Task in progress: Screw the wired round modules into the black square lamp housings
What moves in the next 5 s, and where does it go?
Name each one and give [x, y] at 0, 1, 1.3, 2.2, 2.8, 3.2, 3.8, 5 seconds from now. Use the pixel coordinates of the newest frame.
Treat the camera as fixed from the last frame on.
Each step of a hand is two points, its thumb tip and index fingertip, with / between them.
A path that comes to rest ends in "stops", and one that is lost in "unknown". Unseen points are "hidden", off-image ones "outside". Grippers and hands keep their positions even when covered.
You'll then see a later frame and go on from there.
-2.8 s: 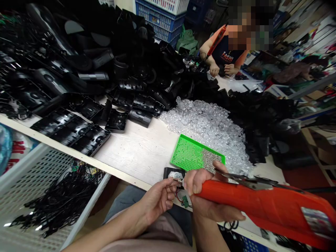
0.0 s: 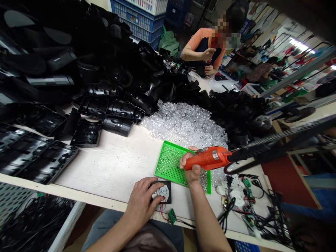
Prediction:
orange electric screwdriver: [208, 159] [228, 166] [235, 168] [216, 208] [245, 211] [208, 157] [233, 181] [224, 198]
left hand: [161, 194]/[163, 186] [161, 194]/[163, 186] [161, 195]/[163, 186] [162, 195]/[164, 187] [163, 197]/[165, 188] [155, 196]/[157, 182] [158, 197]/[159, 183] [157, 198]/[160, 197]

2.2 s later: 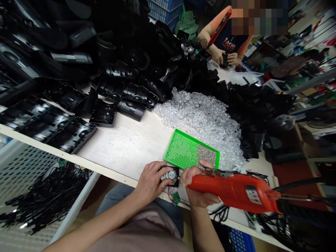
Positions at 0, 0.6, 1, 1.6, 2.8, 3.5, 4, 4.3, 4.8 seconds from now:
orange electric screwdriver: [231, 191] [264, 196] [223, 146] [256, 167] [243, 182] [246, 194] [245, 195] [220, 179] [210, 190]
left hand: [170, 178]/[172, 170] [171, 179]/[173, 172] [163, 178]/[166, 166] [166, 179]/[168, 166] [166, 178]/[168, 179] [163, 181]/[166, 181] [166, 184]/[167, 168] stops
right hand: [221, 205]/[201, 166] [235, 198]/[214, 156] [213, 153]/[200, 138] [243, 178]/[214, 139] [241, 196]/[203, 154] [237, 216]/[202, 161] [243, 211]/[203, 161] [215, 195]/[191, 156] [190, 197]/[175, 178]

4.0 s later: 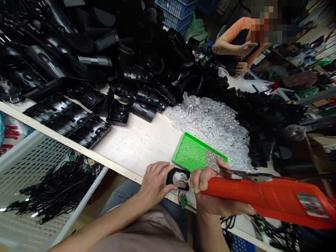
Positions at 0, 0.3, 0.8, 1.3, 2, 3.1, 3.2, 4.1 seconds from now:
orange electric screwdriver: [265, 197] [237, 181] [227, 194] [230, 157] [223, 158] [237, 191] [235, 193] [237, 179]
right hand: [263, 212]/[220, 163] [232, 195]/[206, 158] [207, 196]/[190, 178] [221, 164]/[209, 141] [214, 164]/[194, 158] [222, 203]/[203, 163] [219, 204]/[201, 165] [222, 194]/[206, 156]

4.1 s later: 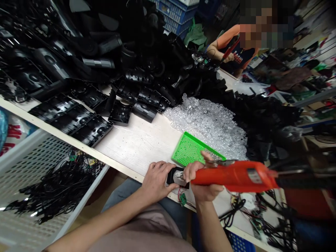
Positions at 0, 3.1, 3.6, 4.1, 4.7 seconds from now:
orange electric screwdriver: [234, 176] [226, 108] stops
right hand: [219, 188]/[204, 153] [166, 195]/[159, 194] [176, 120]/[178, 115] [189, 122]/[188, 117] [183, 149]/[180, 143]

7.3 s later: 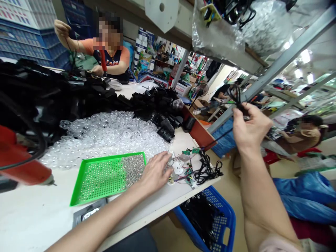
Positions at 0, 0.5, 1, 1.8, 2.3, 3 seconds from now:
round module with circuit board and black cord: [196, 150] [197, 146] [196, 149] [204, 130] [203, 135] [201, 143]
left hand: [171, 168]/[172, 155] [189, 164]/[190, 153] [186, 166]/[188, 165] [175, 169]/[177, 163] [182, 165]/[177, 154] [178, 164]/[178, 162]
right hand: [236, 108]/[236, 102] [223, 84]/[220, 82] [211, 112]/[211, 111] [283, 45]/[281, 38] [319, 35]/[320, 26] [284, 65]/[279, 61]

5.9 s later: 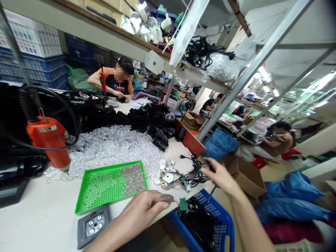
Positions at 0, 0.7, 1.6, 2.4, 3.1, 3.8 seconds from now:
black square lamp housing: [94, 225] [94, 225] [94, 225] [85, 240] [84, 240] [87, 238]
round module with circuit board and black cord: [176, 202] [136, 210] [87, 239] [85, 239] [87, 240] [92, 238]
left hand: [168, 201]/[159, 215] [137, 206]/[129, 217] [64, 250]/[70, 232] outside/[75, 234] outside/[76, 232] [81, 244]/[81, 229]

